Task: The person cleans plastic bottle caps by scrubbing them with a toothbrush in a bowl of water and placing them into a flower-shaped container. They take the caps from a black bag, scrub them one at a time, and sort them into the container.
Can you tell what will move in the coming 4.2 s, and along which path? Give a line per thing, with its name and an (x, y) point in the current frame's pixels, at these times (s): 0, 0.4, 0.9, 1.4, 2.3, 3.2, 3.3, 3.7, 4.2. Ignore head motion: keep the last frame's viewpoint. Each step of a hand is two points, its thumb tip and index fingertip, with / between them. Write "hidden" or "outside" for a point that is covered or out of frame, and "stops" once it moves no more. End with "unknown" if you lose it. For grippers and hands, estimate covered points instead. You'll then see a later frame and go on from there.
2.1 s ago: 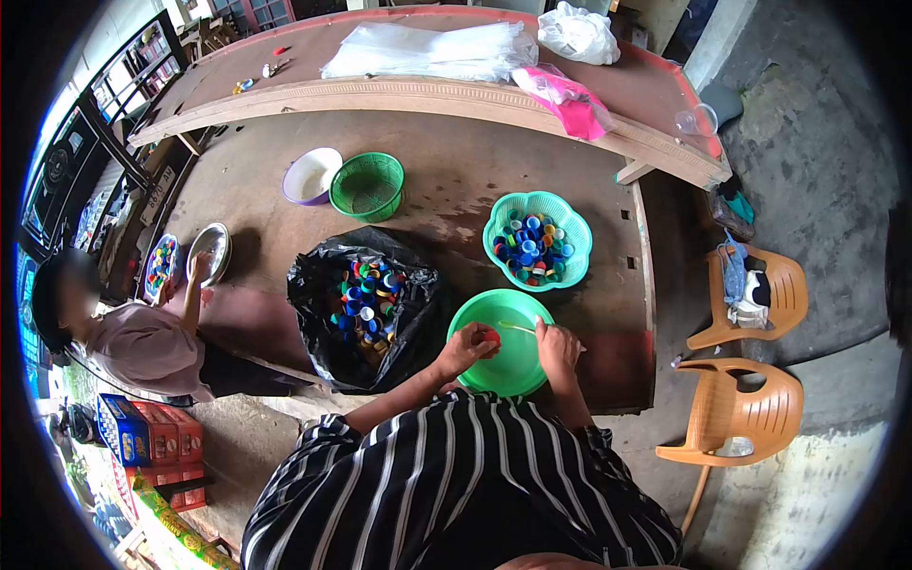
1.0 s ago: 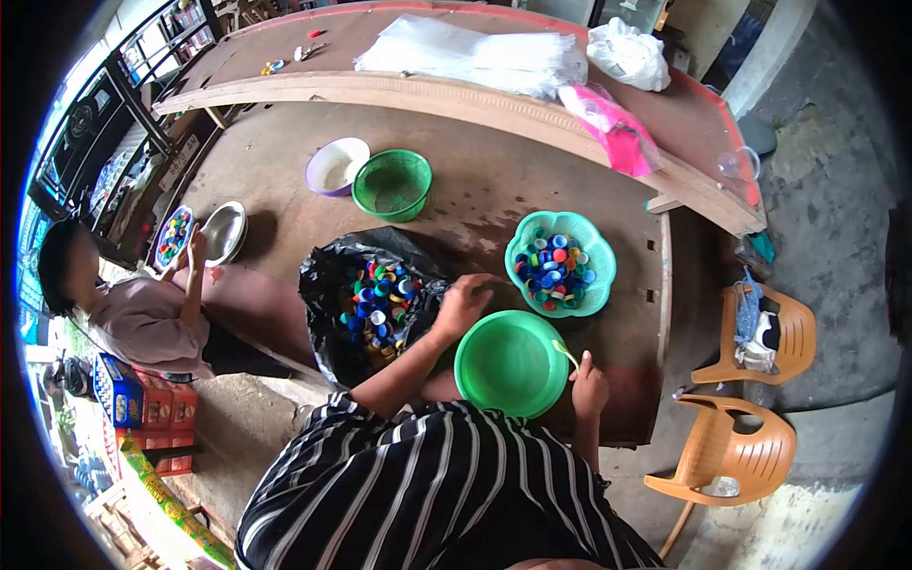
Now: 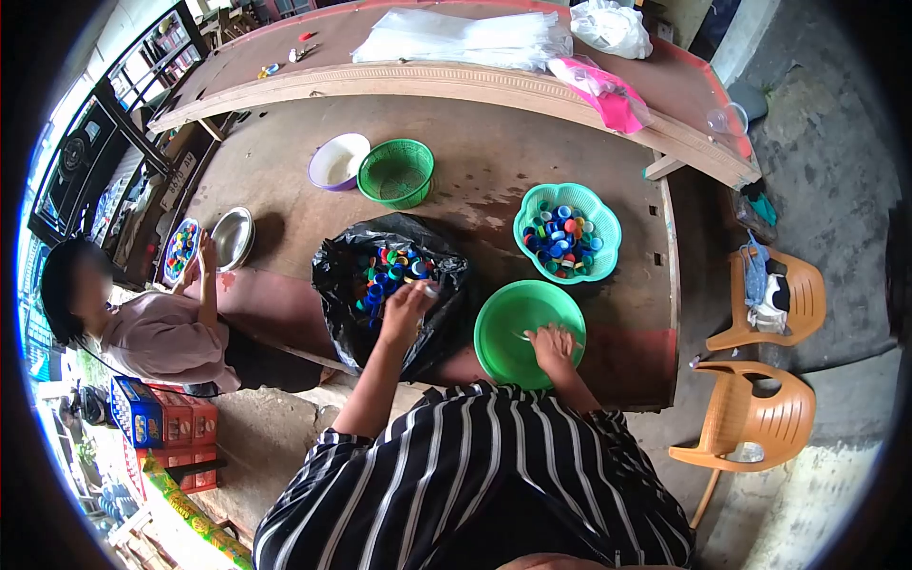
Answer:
green and white toothbrush: (533, 339) (527, 335) (534, 340) (532, 338) (541, 342) (553, 335) (549, 335) (548, 331) (543, 338)
white bottle cap: (430, 292) (507, 323) (515, 327) (508, 320) (523, 329) (521, 338) stops
left hand: (418, 281)/(429, 280) (495, 312)/(511, 313) (508, 314)/(522, 317) (508, 312)/(515, 313) (516, 314)/(531, 324) (517, 319)/(525, 350) (517, 317)/(525, 347) (512, 312)/(522, 340) (514, 319)/(520, 349)
right hand: (531, 324)/(544, 327) (541, 328)/(540, 346) (554, 328)/(559, 348) (541, 330)/(551, 339) (560, 335)/(559, 353) (569, 326)/(571, 347) (564, 324)/(562, 345) stops

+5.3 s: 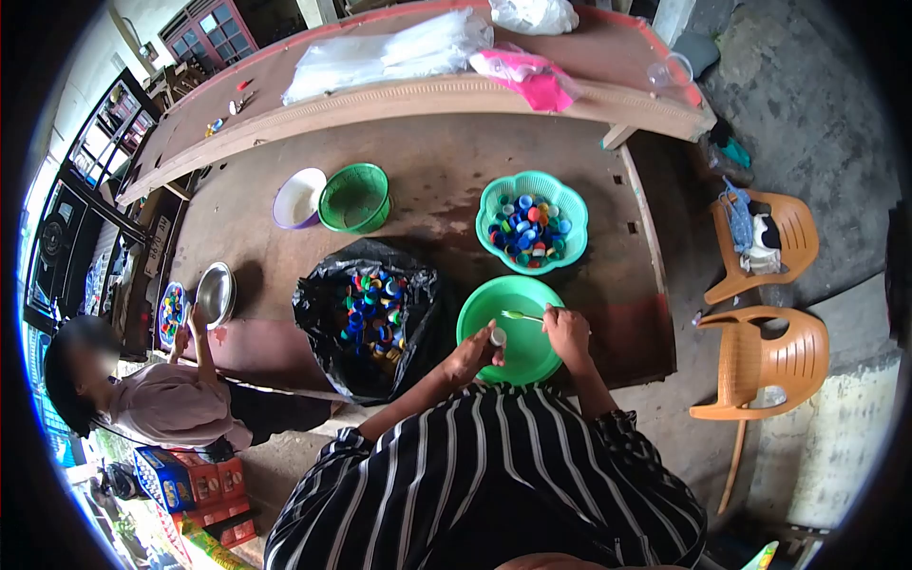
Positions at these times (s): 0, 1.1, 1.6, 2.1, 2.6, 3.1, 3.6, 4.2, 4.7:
green and white toothbrush: (530, 318) (559, 323) (522, 322) (519, 333) (521, 327) (514, 331) (507, 348) (495, 338) (515, 325)
dark blue bottle cap: hidden hidden hidden hidden (387, 312) (420, 316) (480, 340) (479, 326) (472, 314)
left hand: (490, 322)/(503, 346) (419, 295)/(417, 286) (377, 331)/(382, 321) (393, 337)/(383, 325) (397, 313)/(383, 304) (419, 312)/(420, 304) (478, 334)/(483, 329) (475, 315)/(480, 311) (487, 318)/(485, 308)
right hand: (547, 305)/(549, 324) (575, 315)/(573, 335) (529, 329)/(535, 319) (525, 342)/(526, 327) (526, 341)/(526, 327) (519, 353)/(524, 322) (516, 372)/(516, 344) (507, 357)/(506, 329) (523, 340)/(523, 326)

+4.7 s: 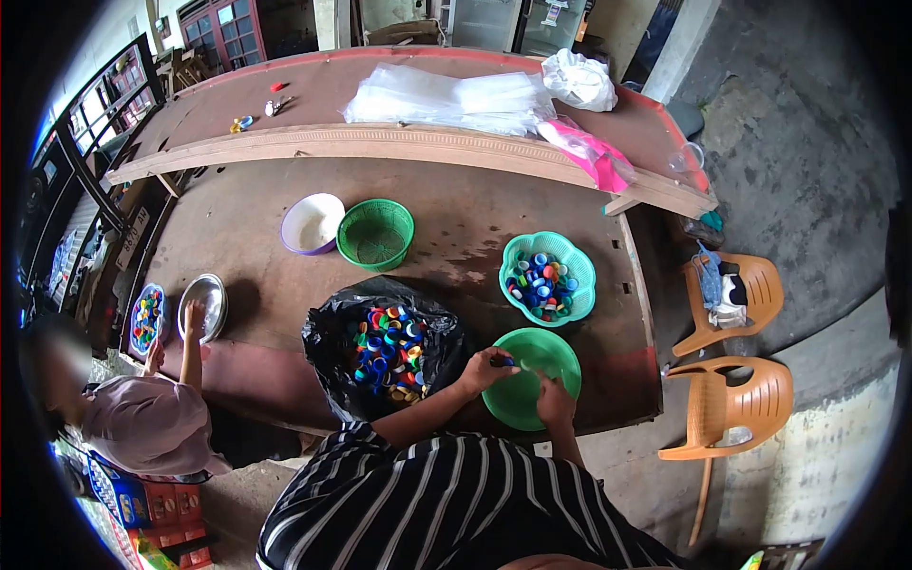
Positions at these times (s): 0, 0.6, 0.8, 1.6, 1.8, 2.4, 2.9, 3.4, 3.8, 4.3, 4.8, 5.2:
dark blue bottle cap: (500, 361) (522, 372) (521, 364) (507, 368) (507, 369) (509, 373) (509, 372) (513, 369) (510, 362) (513, 365) stops
right hand: (541, 386)/(539, 373) (562, 372)/(558, 394) (557, 370)/(553, 389) (540, 371)/(545, 381) (552, 370)/(551, 387) (554, 373)/(555, 391) (550, 375)/(548, 391) (549, 369)/(540, 393) (549, 374)/(548, 389) (545, 373)/(537, 393) (552, 378)/(547, 396) (554, 373)/(547, 395)

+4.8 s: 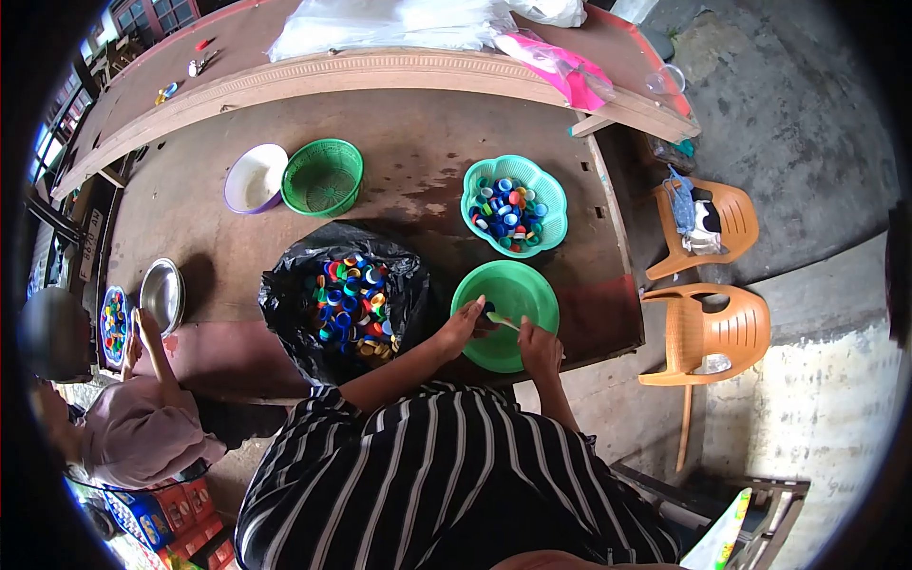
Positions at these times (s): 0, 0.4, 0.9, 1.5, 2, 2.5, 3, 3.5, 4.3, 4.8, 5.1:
green and white toothbrush: (510, 325) (517, 313) (512, 322) (522, 322) (529, 328) (513, 319) (513, 313) (513, 235) (536, 213) (516, 279) (512, 306)
dark blue bottle cap: (487, 308) (488, 311) (485, 311) (482, 312) (496, 243) hidden hidden hidden hidden hidden hidden
pale blue bottle cap: hidden hidden hidden hidden hidden hidden hidden (381, 285) (434, 292) (467, 296) (483, 302)
left hand: (480, 293)/(492, 300) (481, 295)/(495, 302) (478, 294)/(492, 304) (495, 307)/(490, 309) (498, 257)/(496, 237) (376, 280)/(376, 264) (373, 273)/(363, 262) (392, 280)/(385, 272) (415, 279)/(411, 272) (458, 285)/(466, 286) (474, 288)/(483, 290)
right hand: (529, 315)/(525, 335) (530, 310)/(525, 334) (523, 316)/(522, 337) (535, 317)/(533, 338) (545, 324)/(535, 347) (521, 329)/(526, 314) (519, 333)/(522, 310) (525, 235)/(521, 230) (538, 227)/(537, 216) (527, 293)/(527, 279) (517, 328)/(519, 312)

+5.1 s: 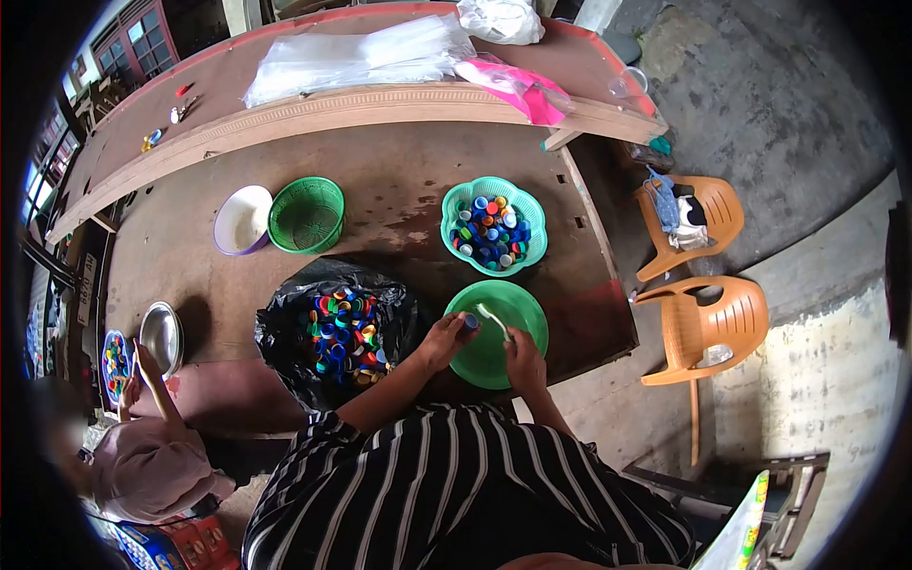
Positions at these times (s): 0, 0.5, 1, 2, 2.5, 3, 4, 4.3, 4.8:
green and white toothbrush: (499, 323) (499, 334) (505, 345) (518, 346) (483, 360) (503, 336) (499, 338) (497, 321) (512, 327)
pale blue bottle cap: (470, 322) (475, 327) (481, 336) (480, 349) (464, 349) (465, 348) (479, 344) stops
left hand: (461, 310)/(470, 311) (469, 316)/(475, 318) (474, 323)/(479, 326) (489, 352)/(482, 337) (477, 354)/(463, 340) (478, 352)/(463, 335) (473, 336)/(479, 330) (468, 336)/(468, 329) (479, 337)/(475, 331)
right hand: (506, 344)/(507, 329) (508, 358)/(509, 340) (515, 366)/(515, 346) (529, 361)/(527, 344) (500, 367)/(495, 353) (515, 341)/(511, 333) (500, 323)/(512, 331) (498, 323)/(506, 316) (521, 337)/(512, 325)

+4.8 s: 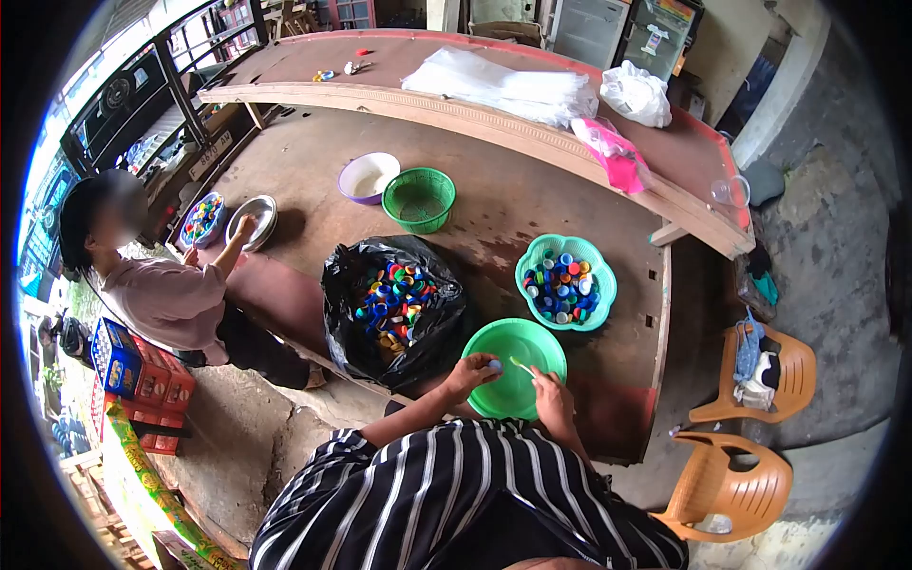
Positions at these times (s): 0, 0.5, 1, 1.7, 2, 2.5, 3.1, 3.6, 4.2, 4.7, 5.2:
green and white toothbrush: (529, 369) (518, 361) (527, 368) (520, 369) (523, 363) (527, 366) (529, 364) (514, 365) (524, 363) (534, 356) (569, 375)
pale blue bottle cap: (494, 366) (490, 364) (494, 366) (496, 362) (499, 365) (499, 364) (497, 362) (490, 355) (492, 359) (493, 352) (525, 345)
left hand: (497, 363)/(498, 358) (494, 364)/(490, 355) (499, 366)/(496, 357) (498, 359)/(498, 354) (500, 362)/(500, 358) (502, 359)/(501, 356) (499, 361)/(501, 354) (492, 350)/(498, 350) (489, 349)/(497, 353) (500, 352)/(496, 348) (526, 350)/(532, 335)
right hand: (532, 382)/(530, 368) (532, 376)/(521, 356) (538, 383)/(530, 363) (534, 380)/(522, 362) (535, 380)/(527, 360) (533, 380)/(527, 358) (541, 380)/(535, 359) (522, 386)/(520, 361) (529, 382)/(526, 359) (547, 375)/(543, 353) (577, 387)/(575, 373)

